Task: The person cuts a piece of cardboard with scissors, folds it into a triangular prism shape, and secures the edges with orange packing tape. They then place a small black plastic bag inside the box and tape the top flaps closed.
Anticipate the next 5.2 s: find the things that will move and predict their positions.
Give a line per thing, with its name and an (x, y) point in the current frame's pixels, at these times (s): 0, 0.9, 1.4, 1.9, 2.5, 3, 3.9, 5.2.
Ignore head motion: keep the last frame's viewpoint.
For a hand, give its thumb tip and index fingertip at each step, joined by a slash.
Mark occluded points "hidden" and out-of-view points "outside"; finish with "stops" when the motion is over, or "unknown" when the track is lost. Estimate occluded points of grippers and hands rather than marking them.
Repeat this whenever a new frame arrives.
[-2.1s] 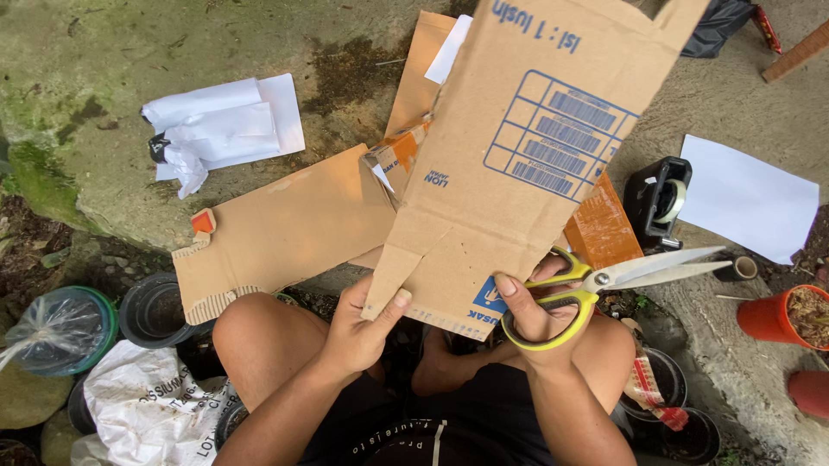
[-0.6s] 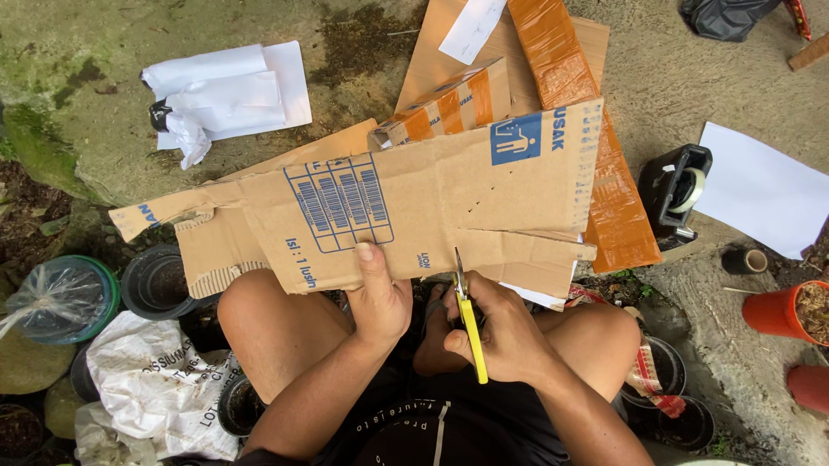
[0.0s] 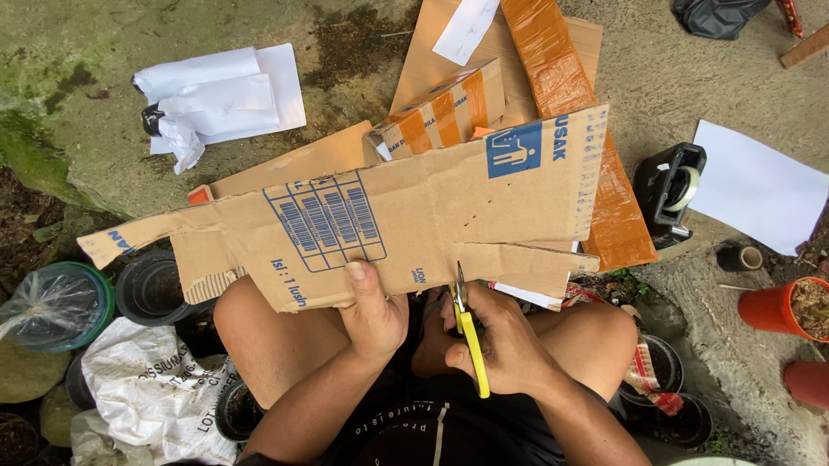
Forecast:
yellow-handled scissors: (466, 320) (473, 318) (480, 313) (476, 299) (610, 205) (578, 226) (469, 290) (443, 235)
printed cardboard piece: (402, 217) (402, 231) (411, 246) (403, 238) (442, 222) (482, 182) (488, 166) (447, 172)
left hand: (357, 271)/(358, 231) (374, 278)/(375, 247) (395, 286)/(394, 259) (394, 271)/(391, 242) (439, 175)/(448, 155) (423, 276)/(423, 248) (412, 241)/(409, 226) (412, 204)/(414, 201)
right hand: (443, 362)/(450, 314) (442, 328)/(461, 329) (447, 322)/(450, 314) (443, 317)/(443, 311) (554, 237)/(556, 225) (536, 207)/(545, 184) (438, 318)/(454, 289) (425, 239)/(433, 260)

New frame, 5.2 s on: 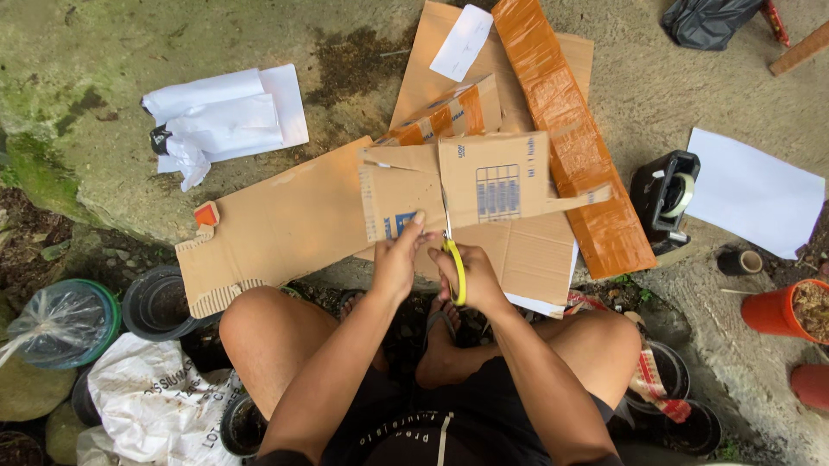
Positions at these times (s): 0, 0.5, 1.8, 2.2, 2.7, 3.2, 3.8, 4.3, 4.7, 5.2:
yellow-handled scissors: (451, 246) (442, 243) (579, 185) (581, 215) (622, 222) (541, 292) (526, 293) (520, 270) (509, 249) (572, 236)
printed cardboard piece: (453, 184) (438, 196) (454, 185) (445, 216) (465, 195) (455, 186) (468, 199) (462, 187) (466, 184) (457, 176)
left hand: (420, 216)/(422, 213) (418, 223)/(417, 224) (446, 238)/(450, 219) (414, 212)/(420, 194) (426, 226)/(429, 209) (453, 217)/(454, 198) (468, 235)/(474, 225) (475, 212)/(479, 199) (479, 203)/(480, 193) (453, 198)/(460, 183)
right hand: (433, 251)/(441, 271) (428, 251)/(431, 265) (515, 208)/(534, 191) (513, 243)/(535, 231) (548, 226)/(566, 219) (528, 326)/(512, 292) (505, 330)/(516, 312) (500, 280)/(505, 300) (488, 260)/(490, 281) (526, 242)/(528, 238)

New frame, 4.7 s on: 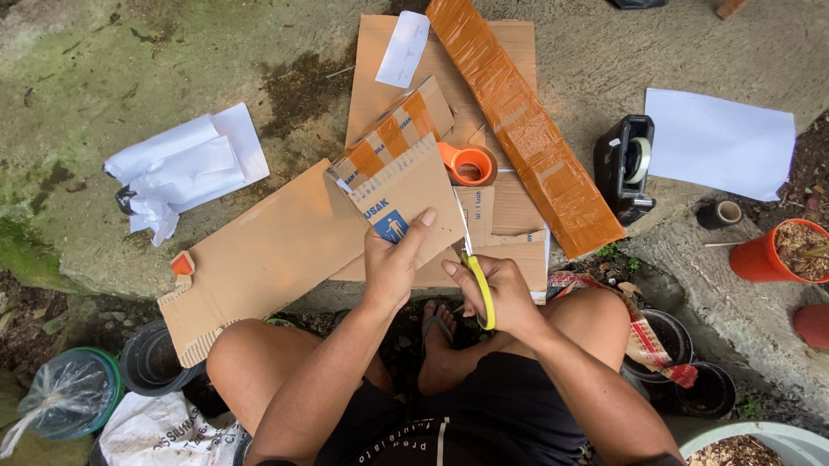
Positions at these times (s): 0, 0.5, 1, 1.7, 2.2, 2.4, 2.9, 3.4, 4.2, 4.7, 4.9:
yellow-handled scissors: (470, 259) (522, 236) (511, 162) (477, 276) (464, 281) (467, 293) (459, 293) (458, 291) (465, 294) (468, 294) (475, 290)
printed cardboard piece: (411, 205) (399, 199) (439, 234) (399, 200) (382, 189) (364, 174) (376, 185) (382, 188) (408, 206) (415, 218) (420, 215)
left hand: (426, 221)/(427, 210) (398, 220)/(404, 205) (413, 244)/(419, 225) (402, 233)/(394, 205) (385, 226)/(369, 196) (373, 216)/(360, 190) (382, 227)/(363, 192) (384, 229)/(371, 198) (405, 245)/(396, 216) (416, 253)/(409, 224) (419, 253)/(412, 224)
right hand: (450, 274)/(459, 294) (479, 250)/(483, 246) (476, 220)/(486, 194) (446, 305)/(472, 306) (437, 312)/(466, 312) (447, 326)/(472, 324) (437, 337)/(461, 308) (435, 328)/(465, 315) (438, 318)/(466, 322) (440, 320)/(466, 322) (450, 309)/(469, 319)

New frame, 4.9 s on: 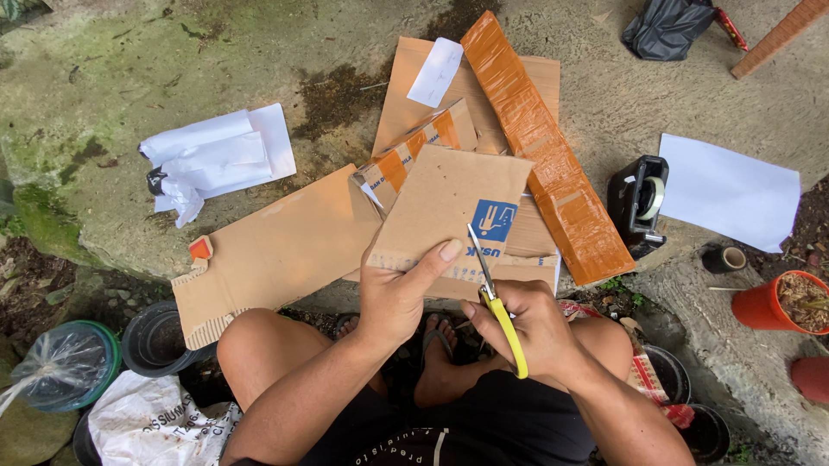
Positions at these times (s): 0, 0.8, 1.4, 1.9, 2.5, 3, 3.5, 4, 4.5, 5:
yellow-handled scissors: (492, 296) (501, 311) (511, 335) (521, 352) (568, 233) (478, 332) (467, 330) (467, 329) (470, 329) (476, 332)
printed cardboard piece: (451, 216) (461, 248) (466, 276) (431, 243) (449, 252) (430, 217) (440, 225) (442, 227) (443, 229) (448, 236)
left hand: (446, 252)/(442, 225) (443, 250)/(450, 234) (451, 280)/(459, 266) (420, 263)/(425, 250) (426, 286)/(427, 262) (407, 258)/(408, 244) (415, 268)/(416, 258) (417, 273)/(418, 263) (417, 273)/(420, 262) (425, 276)/(428, 265)
right hand: (467, 312)/(483, 324) (479, 325)/(497, 328) (485, 354)/(492, 343) (500, 390)/(508, 375) (503, 268)/(521, 252) (456, 364)/(468, 335) (444, 357)/(466, 337) (446, 360)/(467, 346) (449, 361)/(474, 349) (454, 347)/(479, 354)

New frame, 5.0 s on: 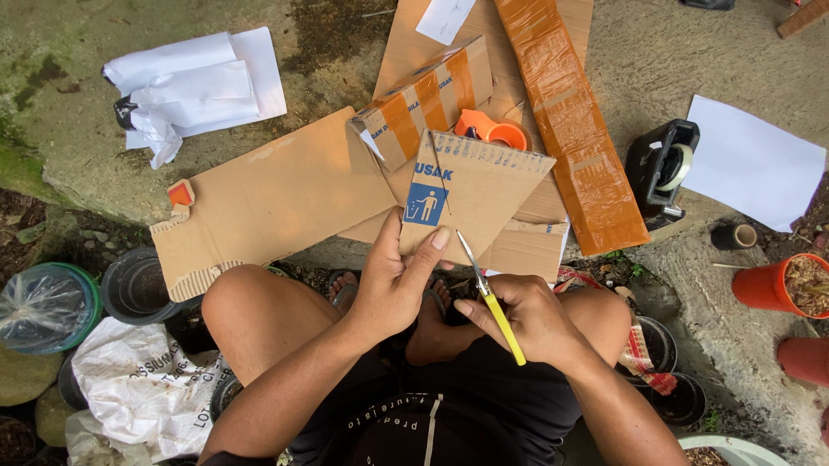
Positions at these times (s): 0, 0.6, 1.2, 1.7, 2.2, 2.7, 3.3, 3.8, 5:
yellow-handled scissors: (486, 293) (489, 290) (484, 303) (489, 312) (490, 313) (499, 312) (385, 206) (366, 136) (366, 136)
printed cardboard piece: (470, 192) (479, 201) (469, 227) (472, 239) (480, 229) (320, 170) (267, 129) (402, 262) (431, 250)
cardboard offcut with blue logo: hidden hidden hidden hidden (445, 270) (305, 191) (313, 179) stops
left hand: (441, 237)/(443, 222) (453, 238)/(448, 221) (437, 187)/(423, 184) (434, 196)/(425, 196) (433, 193)/(426, 194) (289, 150)/(291, 160) (227, 137)/(235, 148) (402, 224)/(405, 223) (379, 118)/(367, 102)
right hand: (462, 308)/(487, 315) (467, 306)/(488, 315) (460, 321)/(490, 324) (469, 328)/(490, 329) (468, 328)/(487, 329) (479, 325)/(495, 327) (394, 219)/(408, 202) (414, 253)/(416, 232) (434, 244)/(427, 239)

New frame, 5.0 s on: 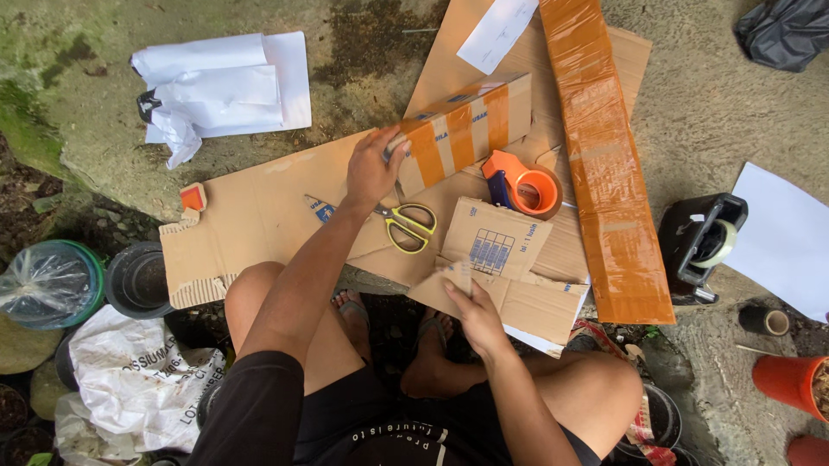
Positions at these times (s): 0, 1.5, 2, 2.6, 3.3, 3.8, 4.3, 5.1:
printed cardboard piece: (443, 289) (451, 274) (482, 325) (557, 255) (528, 257) (507, 273) (447, 271) (433, 262)
triangular cardboard box with orange tape: (460, 132) (406, 218) (406, 219) (415, 246) (421, 253) (429, 264) (415, 271) (409, 274)
left hand: (407, 145)/(396, 126) (416, 306)/(441, 277) (402, 290)/(422, 283) (429, 296)/(426, 288) (417, 305)/(365, 191) (421, 322)/(381, 200) (420, 328)/(380, 201) (423, 336)/(383, 206)
right hand: (447, 285)/(440, 276) (469, 262)/(461, 251) (498, 319)/(486, 296) (546, 265)/(561, 226) (514, 267)/(522, 227) (497, 274)/(507, 224) (468, 313)/(425, 240) (434, 258)/(434, 210)

